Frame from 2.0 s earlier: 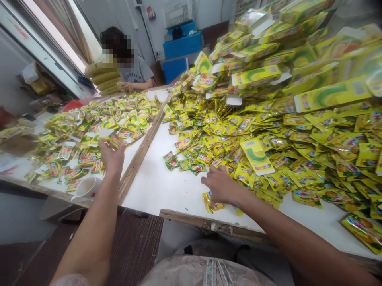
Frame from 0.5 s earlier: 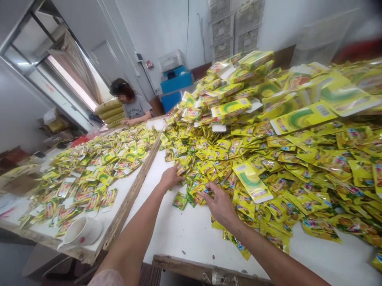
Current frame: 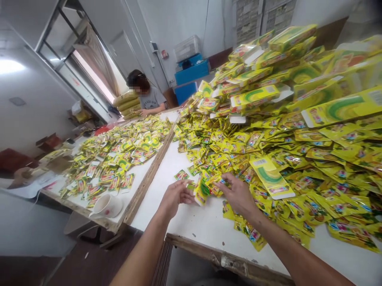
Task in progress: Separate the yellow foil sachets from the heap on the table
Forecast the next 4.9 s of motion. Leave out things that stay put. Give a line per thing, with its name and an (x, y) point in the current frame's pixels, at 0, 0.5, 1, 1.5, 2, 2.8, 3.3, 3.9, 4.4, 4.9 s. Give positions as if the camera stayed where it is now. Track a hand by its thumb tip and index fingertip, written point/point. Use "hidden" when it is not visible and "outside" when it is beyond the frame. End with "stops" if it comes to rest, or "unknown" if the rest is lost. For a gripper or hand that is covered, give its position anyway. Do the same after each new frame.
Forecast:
yellow carton: (201, 191) (217, 185) (213, 184) (202, 196) (209, 199) (200, 202) stops
yellow foil sachet: (220, 184) (240, 174) (244, 165) (227, 181) (223, 183) (216, 186) (213, 186) (215, 186) (214, 185) (212, 187)
left hand: (191, 182)/(194, 183) (209, 190)/(218, 174) (212, 186)/(210, 183) (200, 196)/(201, 189) (210, 202)/(208, 187) (200, 199)/(199, 190) stops
right hand: (215, 182)/(221, 185) (235, 170)/(238, 171) (246, 160)/(252, 167) (224, 181)/(228, 181) (221, 176)/(226, 183) (213, 190)/(219, 188) (213, 188)/(216, 187) (214, 186)/(221, 187) (214, 188)/(226, 192) (212, 190)/(218, 197)

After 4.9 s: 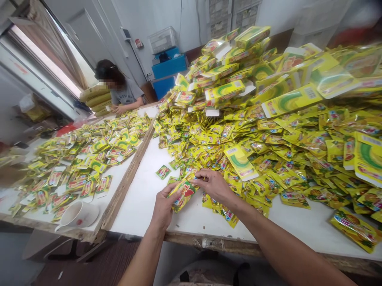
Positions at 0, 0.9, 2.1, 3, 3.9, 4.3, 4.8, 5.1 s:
yellow carton: (183, 195) (183, 191) (181, 191) (180, 195) (182, 200) (110, 158) hidden hidden
left hand: (183, 191)/(181, 182) (182, 187)/(179, 177) (180, 188)/(176, 179) (181, 190)/(179, 183) (188, 197)/(187, 189) (127, 161)/(122, 161) (173, 182)/(168, 181) (178, 185)/(171, 178)
right hand: (192, 180)/(197, 186) (194, 174)/(195, 174) (192, 178)/(191, 182) (185, 190)/(189, 185) (189, 190)/(186, 186) (214, 163)/(200, 155) (212, 162)/(204, 160) (207, 158)/(205, 157)

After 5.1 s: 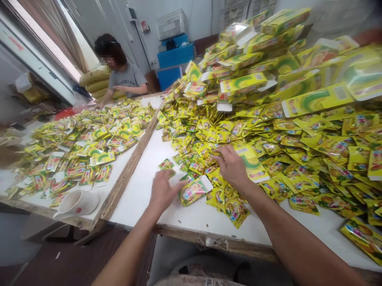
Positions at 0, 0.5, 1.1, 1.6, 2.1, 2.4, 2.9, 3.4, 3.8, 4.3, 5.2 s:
yellow carton: (195, 191) (186, 187) (171, 197) (162, 201) (152, 193) (154, 193) (156, 191) (168, 192) (174, 190) (176, 191) hidden
yellow carton: (251, 164) (251, 164) (251, 164) (251, 164) (251, 164) (251, 164) (251, 164) (251, 164) (251, 164) (251, 164) (246, 157)
yellow foil sachet: (214, 157) (204, 171) (184, 170) (167, 184) (160, 178) hidden hidden hidden hidden hidden hidden
green foil sachet: hidden hidden hidden hidden hidden (169, 168) (165, 168) (177, 179) hidden hidden hidden
left hand: (182, 181)/(175, 173) (184, 192)/(182, 183) (167, 195)/(165, 191) (154, 198)/(155, 194) (145, 193)/(143, 189) (144, 193)/(143, 190) (146, 191)/(146, 188) (160, 190)/(160, 185) (170, 184)/(166, 180) (175, 182)/(173, 179) (140, 153)/(129, 149)
right hand: (215, 155)/(213, 154) (202, 172)/(197, 166) (183, 176)/(191, 173) (165, 190)/(178, 182) (166, 171)/(172, 170) (174, 171)/(174, 173) (170, 171)/(172, 168) (175, 180)/(179, 178) (183, 179)/(183, 180) (179, 184)/(182, 177) (236, 163)/(246, 150)

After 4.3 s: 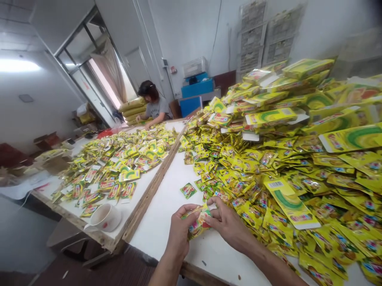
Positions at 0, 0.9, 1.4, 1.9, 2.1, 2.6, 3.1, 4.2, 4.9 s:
yellow carton: (291, 203) (282, 194) (201, 228) (192, 225) (197, 227) (197, 230) (193, 222) (200, 221) (184, 202)
left hand: (201, 211)/(198, 207) (168, 175)/(158, 170) (201, 233)/(203, 219) (194, 225)/(192, 216) (198, 225)/(197, 216) (199, 229)/(199, 219) (195, 220)/(191, 213) (200, 222)/(198, 212) (182, 197)/(178, 192)
right hand: (205, 214)/(208, 206) (270, 200)/(282, 185) (209, 221)/(208, 225) (219, 214)/(216, 212) (217, 209)/(212, 209) (214, 213)/(210, 209) (226, 205)/(218, 200) (212, 213)/(208, 202) (223, 201)/(217, 191)

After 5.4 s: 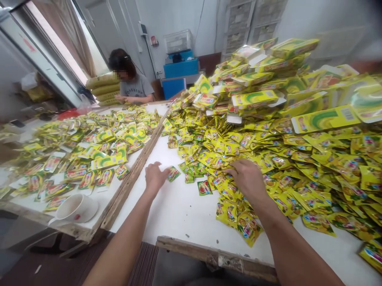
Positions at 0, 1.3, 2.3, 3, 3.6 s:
yellow carton: hidden hidden (178, 161) (189, 198) (186, 203)
yellow foil sachet: hidden (221, 167) (218, 171) (220, 169) (201, 173)
left hand: (170, 168)/(162, 167) (219, 158)/(212, 155) (167, 160)/(166, 160) (194, 190)/(179, 169) (188, 207)/(176, 183)
right hand: (227, 166)/(229, 172) (215, 171)/(214, 167) (215, 172)/(213, 168) (218, 170)/(216, 164) (198, 172)/(196, 169)

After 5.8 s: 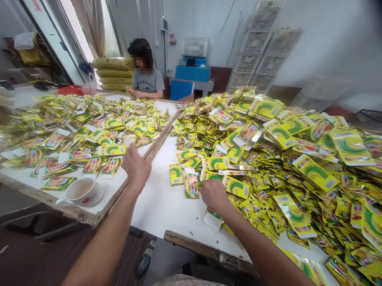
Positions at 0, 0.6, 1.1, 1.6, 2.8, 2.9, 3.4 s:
yellow carton: (191, 184) (177, 205) (176, 210) (170, 213) (176, 211) stops
green foil sachet: hidden (194, 186) (191, 188) (189, 193) (189, 196) (188, 194) (196, 185)
left hand: (152, 156)/(140, 148) (180, 195)/(174, 191) (181, 200)/(177, 193) (189, 193)/(184, 193) (184, 189)/(182, 197) (182, 188)/(181, 195) (177, 188)/(171, 191)
right hand: (201, 186)/(203, 189) (197, 191)/(194, 189) (194, 187)/(189, 187) (191, 187)/(189, 190) (186, 192)/(186, 194) (186, 191)/(186, 192) (194, 184)/(192, 185)

